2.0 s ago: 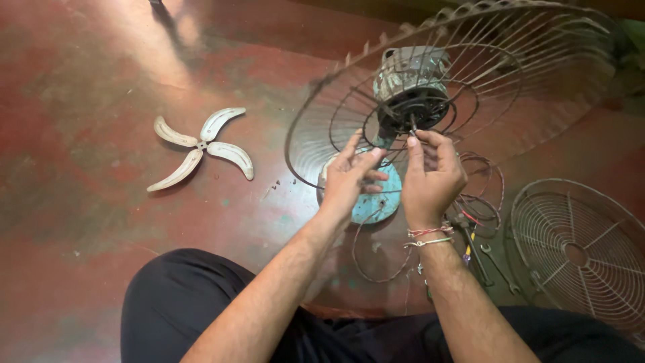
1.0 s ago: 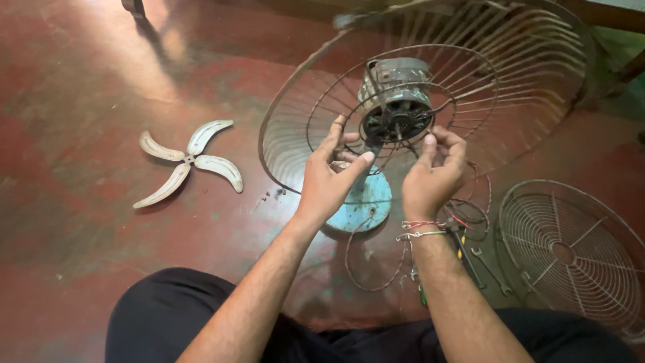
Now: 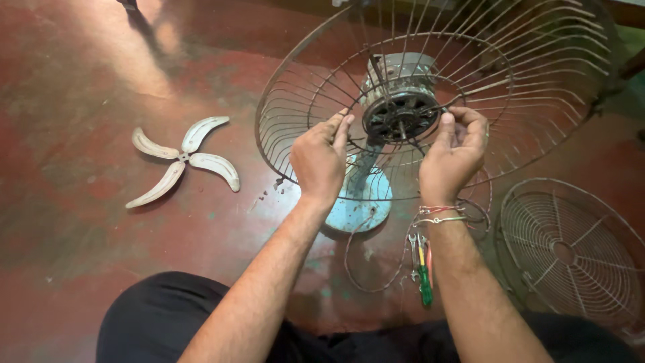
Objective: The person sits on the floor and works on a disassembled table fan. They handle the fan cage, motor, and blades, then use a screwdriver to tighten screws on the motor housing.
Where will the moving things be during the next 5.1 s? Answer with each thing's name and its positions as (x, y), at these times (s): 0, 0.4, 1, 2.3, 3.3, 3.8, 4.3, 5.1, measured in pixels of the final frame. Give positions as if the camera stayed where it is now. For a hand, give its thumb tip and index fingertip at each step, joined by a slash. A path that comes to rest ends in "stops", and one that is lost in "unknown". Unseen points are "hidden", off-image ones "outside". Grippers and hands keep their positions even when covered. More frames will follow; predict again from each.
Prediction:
small dark screw: (444, 110) (446, 109) (409, 128) (385, 110) hidden hidden hidden hidden
left hand: (351, 118)/(345, 111) (359, 130)/(337, 117) (370, 143)/(349, 114) (367, 142)/(349, 126) (363, 141)/(351, 121) (363, 143)/(350, 121) (363, 142)/(350, 119) (361, 140)/(351, 116)
right hand: (447, 115)/(452, 112) (449, 113)/(454, 110) (410, 133)/(417, 130) (379, 114)/(389, 114) (376, 108)/(389, 113) (373, 103)/(389, 126) (380, 103)/(388, 120) (375, 108)/(390, 120)

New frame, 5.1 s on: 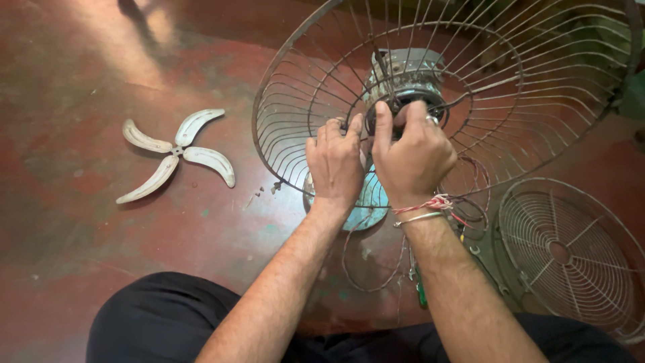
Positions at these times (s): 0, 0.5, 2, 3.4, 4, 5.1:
deep rusty wire fan cage: (435, 85) (435, 84) (427, 92) (377, 141) stops
small dark screw: hidden hidden (279, 191) (279, 191) hidden (345, 228)
left hand: (367, 138)/(358, 113) (369, 141)/(358, 116) (364, 212)/(358, 200) (274, 199)/(269, 193) (271, 195)/(272, 197) (344, 229)/(342, 222)
right hand: (386, 105)/(402, 119) (391, 105)/(402, 120) (418, 212)/(427, 214) (313, 267)/(313, 243) (317, 260)/(317, 241) (349, 238)/(352, 228)

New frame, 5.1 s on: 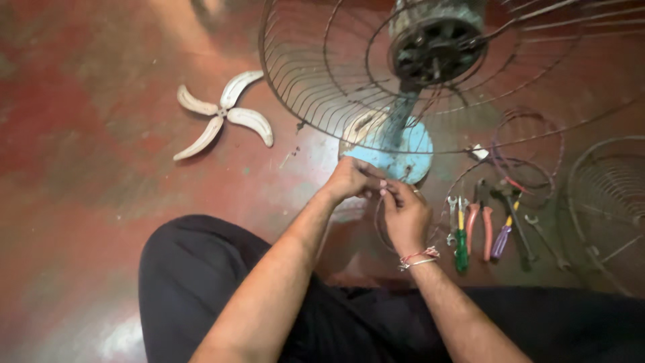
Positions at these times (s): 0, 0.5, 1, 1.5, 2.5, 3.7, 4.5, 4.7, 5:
deep rusty wire fan cage: (453, 55) (453, 55) (453, 55) (479, 18) stops
small dark screw: (382, 182) (428, 145) (479, 82) (465, 85) (452, 83) stops
left hand: (383, 184)/(382, 178) (423, 150)/(421, 121) (433, 113)/(419, 108) (424, 103)/(423, 101) (422, 104)/(428, 96) (403, 101)/(427, 101) (401, 106)/(421, 103) (405, 105)/(424, 102) (411, 107)/(430, 103)
right hand: (383, 189)/(387, 180) (437, 150)/(439, 139) (485, 86)/(493, 77) (472, 92)/(480, 82) (458, 89)/(463, 79) stops

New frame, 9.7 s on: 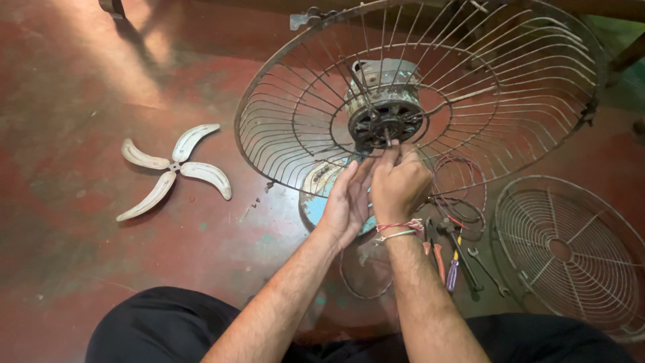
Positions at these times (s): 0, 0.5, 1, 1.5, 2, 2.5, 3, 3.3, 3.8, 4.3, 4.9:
right hand: (394, 141)/(393, 152) (391, 150)/(394, 155) (396, 144)/(400, 149) (394, 147)/(400, 147) (395, 149)/(407, 147) (395, 144)/(408, 152) (396, 148)/(407, 141) (394, 144)/(405, 146) (396, 149)/(398, 144) (396, 145)/(405, 147) (394, 145)/(404, 145)

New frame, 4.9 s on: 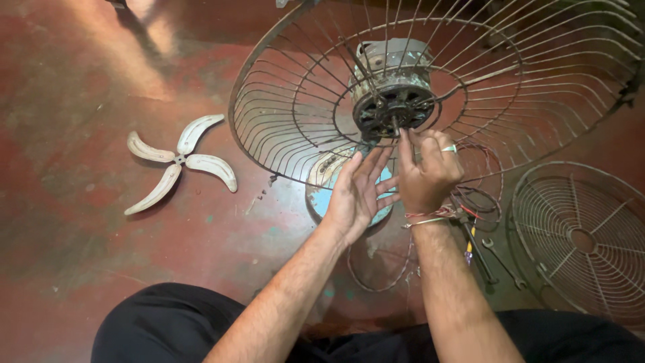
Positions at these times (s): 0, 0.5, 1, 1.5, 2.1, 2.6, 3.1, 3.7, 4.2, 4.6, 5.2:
left hand: (356, 153)/(387, 142) (356, 153)/(386, 143) (354, 153)/(385, 144) (354, 153)/(386, 144) (356, 155)/(388, 145) (363, 150)/(351, 131) (377, 110)/(364, 100) (373, 91)/(369, 62) (371, 92)/(367, 71) (381, 140)/(370, 100) (362, 124)/(360, 111)
right hand: (403, 133)/(414, 133) (405, 131)/(417, 133) (405, 134)/(417, 135) (407, 133)/(416, 137) (408, 134)/(415, 140) (446, 130)/(454, 127) (460, 116)/(481, 115) (472, 107)/(480, 103) (472, 104)/(483, 102) (443, 123)/(462, 113) (431, 122)/(429, 121)

